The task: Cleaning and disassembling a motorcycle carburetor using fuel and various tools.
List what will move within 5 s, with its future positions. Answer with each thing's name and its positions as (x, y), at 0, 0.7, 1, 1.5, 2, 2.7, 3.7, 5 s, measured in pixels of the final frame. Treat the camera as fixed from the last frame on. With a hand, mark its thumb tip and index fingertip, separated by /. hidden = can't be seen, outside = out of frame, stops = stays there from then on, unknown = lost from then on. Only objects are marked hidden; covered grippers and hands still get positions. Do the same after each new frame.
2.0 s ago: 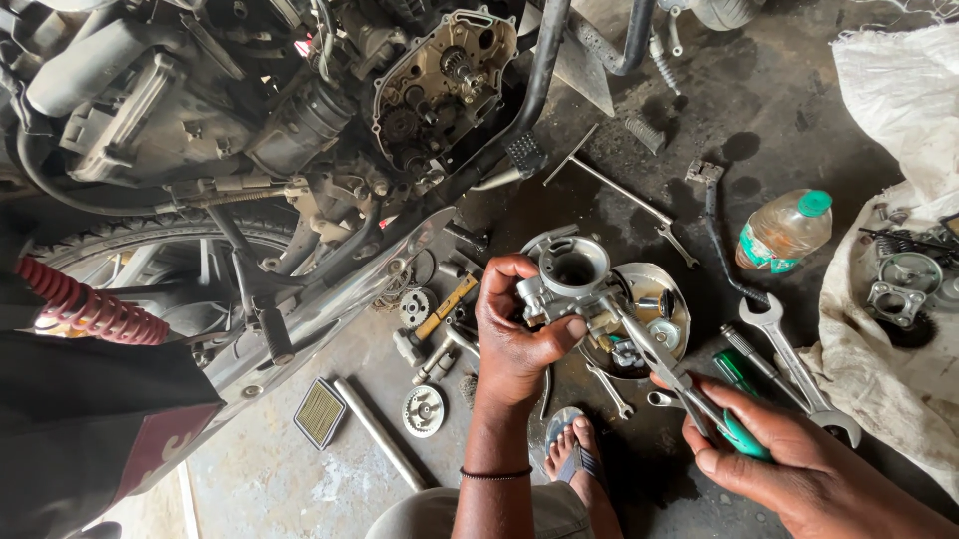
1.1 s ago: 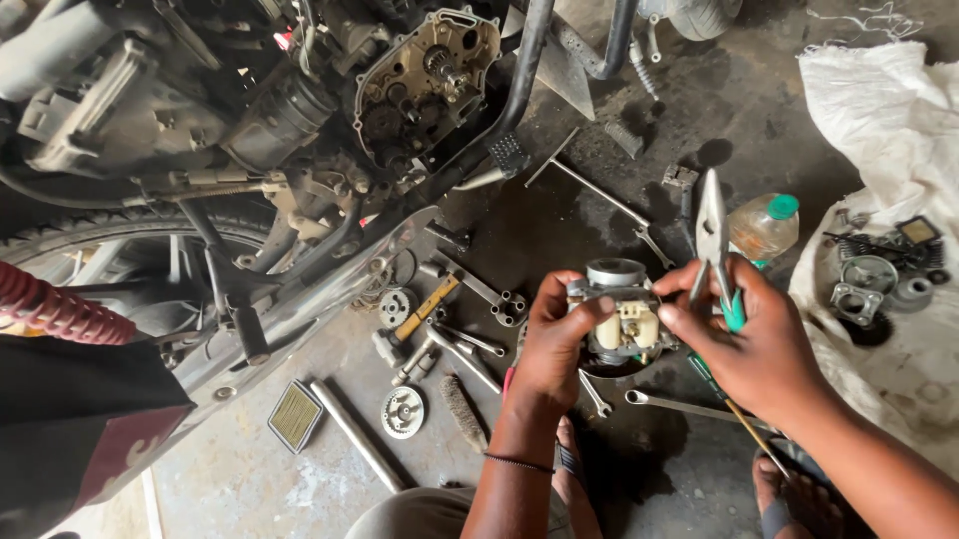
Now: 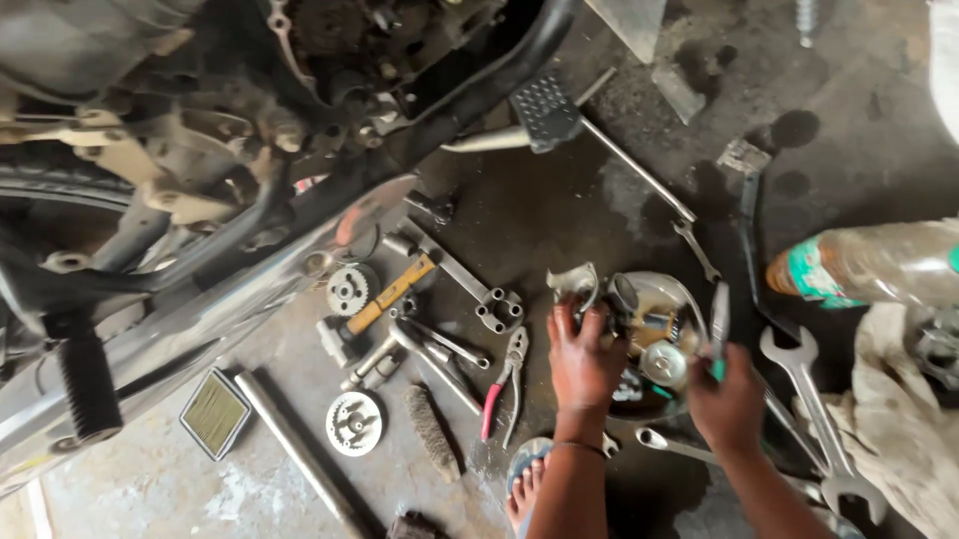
metal carburetor body: (587, 299) (588, 306) (604, 313) (647, 303) (745, 433) (547, 400) (603, 349) (622, 345)
green-handled needle-nose pliers: (718, 341) (700, 503) stops
screwdriver with green handle and yellow shaft: (782, 472) (782, 472) (771, 430) outside hidden hidden hidden outside
cream plastic carburetor float: (637, 341) (630, 316) hidden hidden hidden hidden hidden hidden
left hand: (621, 336)/(604, 307) (565, 300)/(557, 300) (567, 305)/(573, 307) (586, 292)/(632, 286) (582, 439)/(737, 387) (429, 421)/(542, 359) (519, 359)/(609, 316) (515, 373)/(602, 323)
right hand: (694, 356)/(712, 350) (706, 475)/(728, 456) (756, 441)/(776, 425) outside/(958, 367) outside/(917, 513) outside outside outside/(839, 492)

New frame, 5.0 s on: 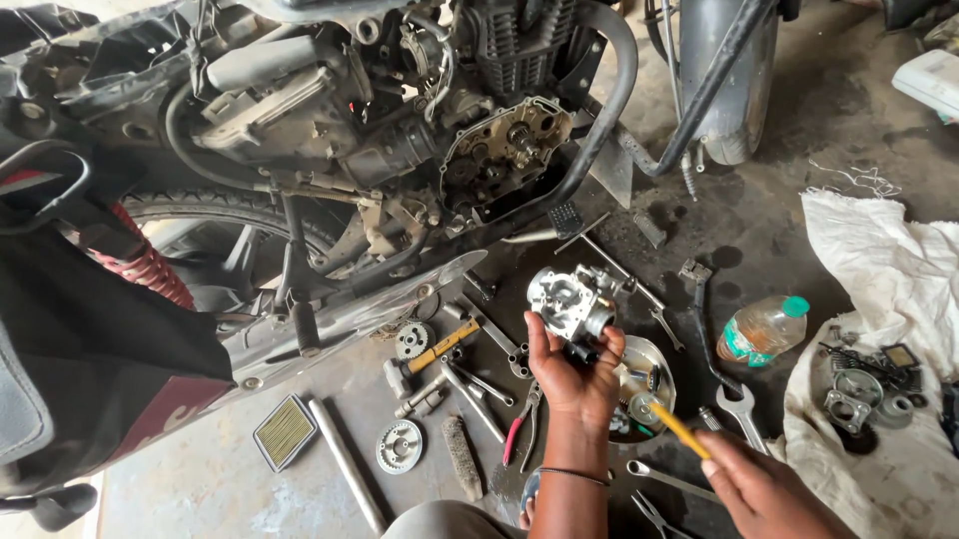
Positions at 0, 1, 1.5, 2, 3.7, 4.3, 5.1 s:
metal carburetor body: (572, 305) (612, 340) (619, 353) (625, 365) (565, 388) stops
screwdriver with green handle and yellow shaft: (697, 446) hidden hidden hidden hidden outside (676, 536)
left hand: (526, 314)/(565, 300) (567, 341)/(567, 329) unknown
right hand: (710, 467)/(704, 434) (667, 343)/(655, 328) unknown

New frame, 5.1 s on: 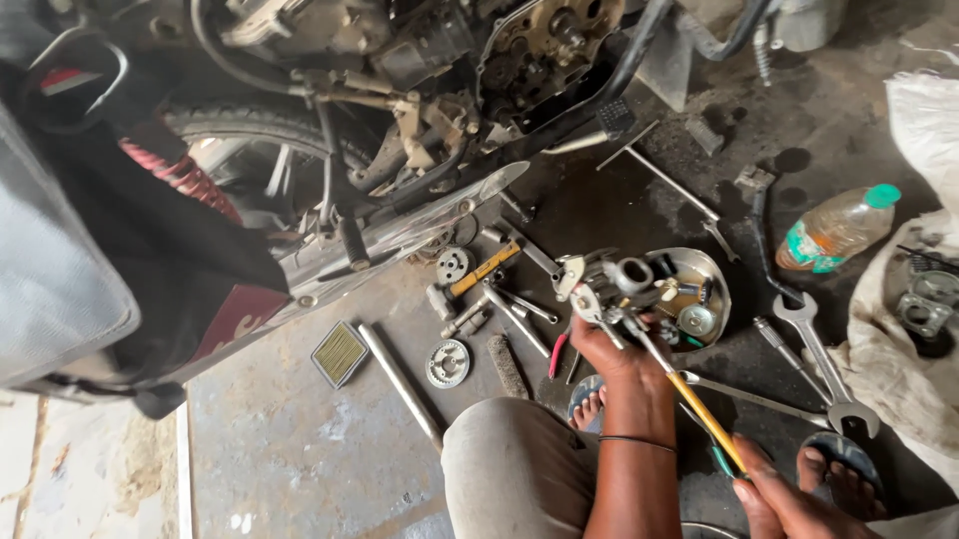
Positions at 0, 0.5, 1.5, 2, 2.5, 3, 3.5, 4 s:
metal carburetor body: (611, 290) (604, 296) (595, 301) (601, 301) (615, 302) (622, 300) (627, 302) (647, 295)
screwdriver with green handle and yellow shaft: (716, 434) (723, 432) (729, 440) (730, 441) (721, 432) (721, 424) (713, 420) (727, 353)
left hand: (584, 292)/(607, 277) (574, 296)/(598, 281) (571, 303)/(591, 286) (574, 304)/(597, 287) (583, 305)/(608, 286) (586, 302)/(614, 287) (591, 304)/(616, 287) (605, 299)/(622, 287)
right hand: (746, 488)/(752, 452) (762, 490)/(758, 445) (773, 509)/(767, 467) (775, 513)/(774, 472) (747, 451)/(748, 464) (719, 446)/(732, 438) (706, 418)/(716, 435) (682, 342)/(695, 335)

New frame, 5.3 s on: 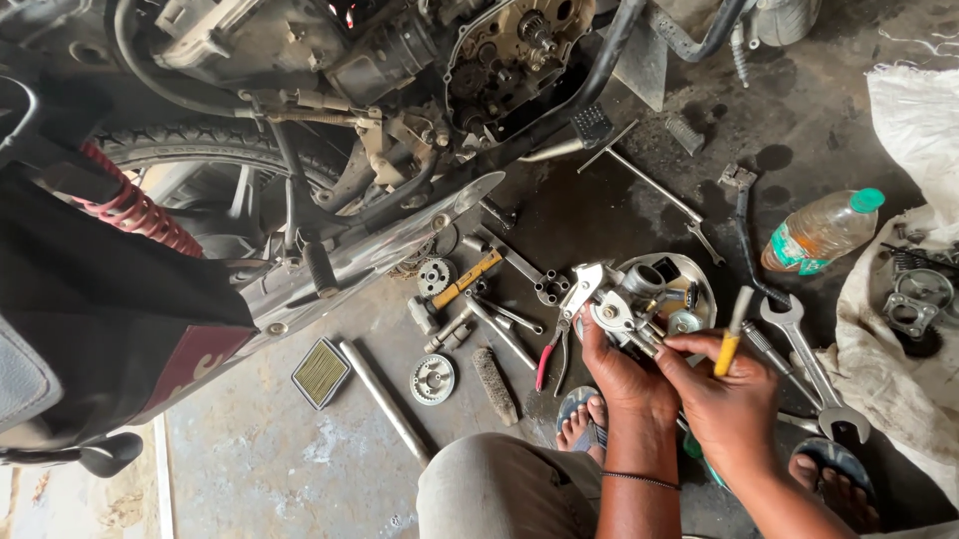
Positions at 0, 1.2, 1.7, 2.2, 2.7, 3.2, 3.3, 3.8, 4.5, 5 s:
metal carburetor body: (622, 302) (598, 311) (585, 305) (582, 304) (583, 304) (595, 307) (597, 310) (579, 310) (608, 302) (617, 300)
screwdriver with green handle and yellow shaft: (725, 356) (749, 340) (723, 450) (716, 437) (726, 449) (725, 454) (731, 455) (773, 429) (700, 315) (711, 313)
left hand: (582, 307)/(601, 291) (569, 315)/(596, 298) (547, 311)/(580, 289) (550, 312)/(578, 290) (553, 314)/(581, 292) (563, 321)/(589, 301) (566, 322)/(589, 301) (558, 324)/(577, 301) (591, 309)/(594, 302) (597, 303)/(601, 308)
right hand: (663, 355)/(668, 344) (759, 372)/(756, 370) (764, 508)/(750, 460) (765, 515)/(749, 464) (777, 493)/(750, 477) (754, 490)/(756, 475) (754, 494)/(758, 464) (763, 467)/(784, 447) (660, 350)/(668, 352) (662, 342)/(671, 344)

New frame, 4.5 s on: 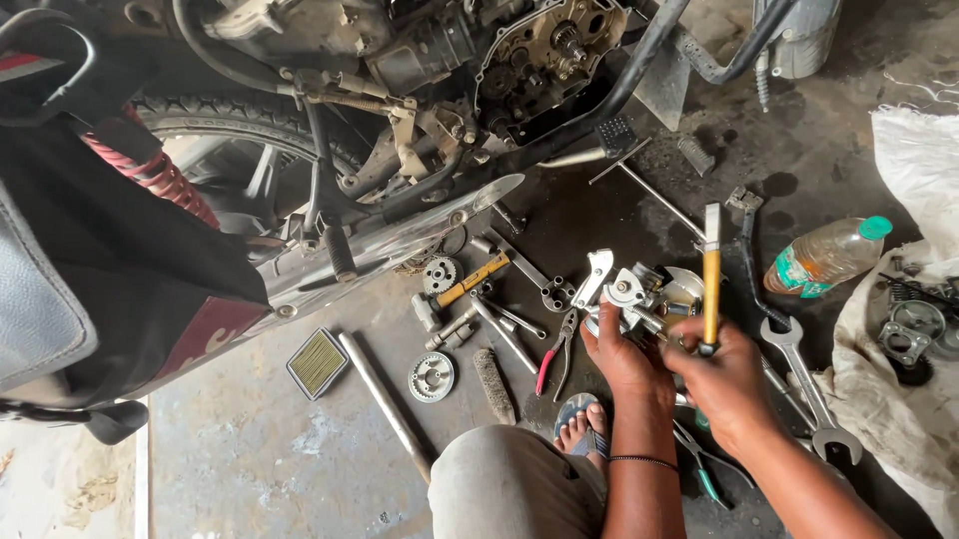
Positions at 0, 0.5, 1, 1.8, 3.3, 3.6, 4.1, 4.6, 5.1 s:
metal carburetor body: (622, 295) (631, 293) (608, 290) (598, 310) (603, 329) (608, 329) (621, 324) (627, 315) (627, 314)
screwdriver with green handle and yellow shaft: (710, 311) (720, 311) (763, 332) (709, 394) hidden (726, 371) stops
green toothbrush: (681, 356) (681, 356) (681, 356) (681, 356) (654, 361) (648, 376) (667, 376) (672, 382) (660, 378)
left hand: (605, 300)/(607, 294) (613, 294)/(614, 300) (591, 296)/(608, 286) (584, 298)/(580, 297) (590, 304)/(598, 306) (601, 308)/(603, 307) (617, 312)/(613, 305) (636, 326)/(622, 301) (640, 345)/(627, 295)
right hand: (669, 343)/(676, 346) (671, 336)/(678, 339) (719, 353)/(722, 351) (692, 389)/(698, 378) (680, 378)/(666, 354) (678, 400)/(661, 370) (700, 395)/(677, 365) (681, 392)/(673, 377) (697, 394)/(676, 370)

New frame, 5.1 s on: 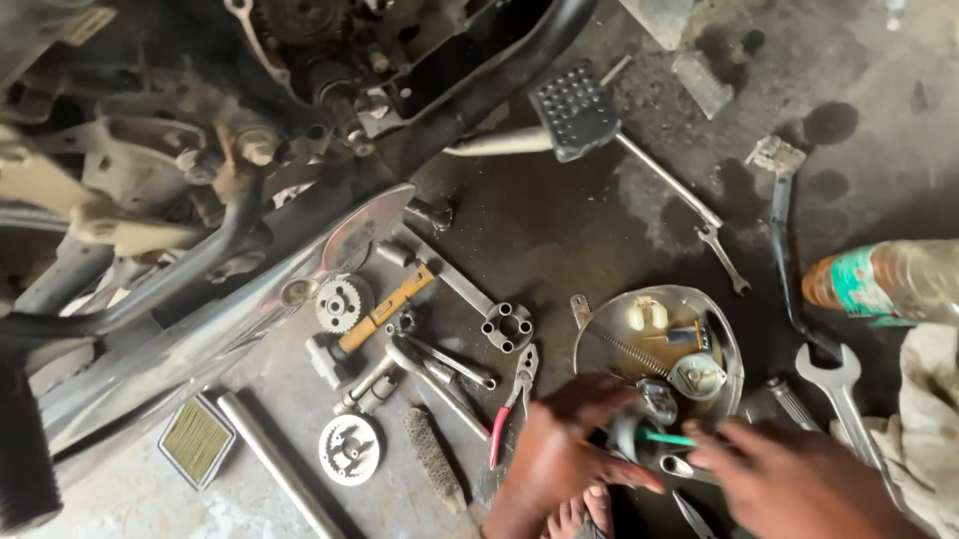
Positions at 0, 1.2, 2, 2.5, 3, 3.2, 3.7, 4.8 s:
metal carburetor body: (629, 427) (566, 387) (573, 371) (588, 382) (555, 380) (582, 385) (582, 401) (562, 397)
green toothbrush: (674, 440) (672, 389) (662, 417) (674, 422) (686, 432) (679, 384) (686, 441) (658, 367)
left hand: (654, 489)/(628, 390) (528, 362)/(539, 349) (540, 362)/(556, 350) (560, 367)/(564, 355) (519, 373)/(549, 363) (539, 378)/(558, 356) (563, 400)/(563, 352) (544, 400)/(547, 360)
right hand: (733, 482)/(699, 432) (721, 451)/(699, 402) (756, 492)/(720, 449) (749, 500)/(711, 435) (728, 499)/(715, 467) (706, 449)/(699, 419) (774, 499)/(747, 447) outside/(877, 317)

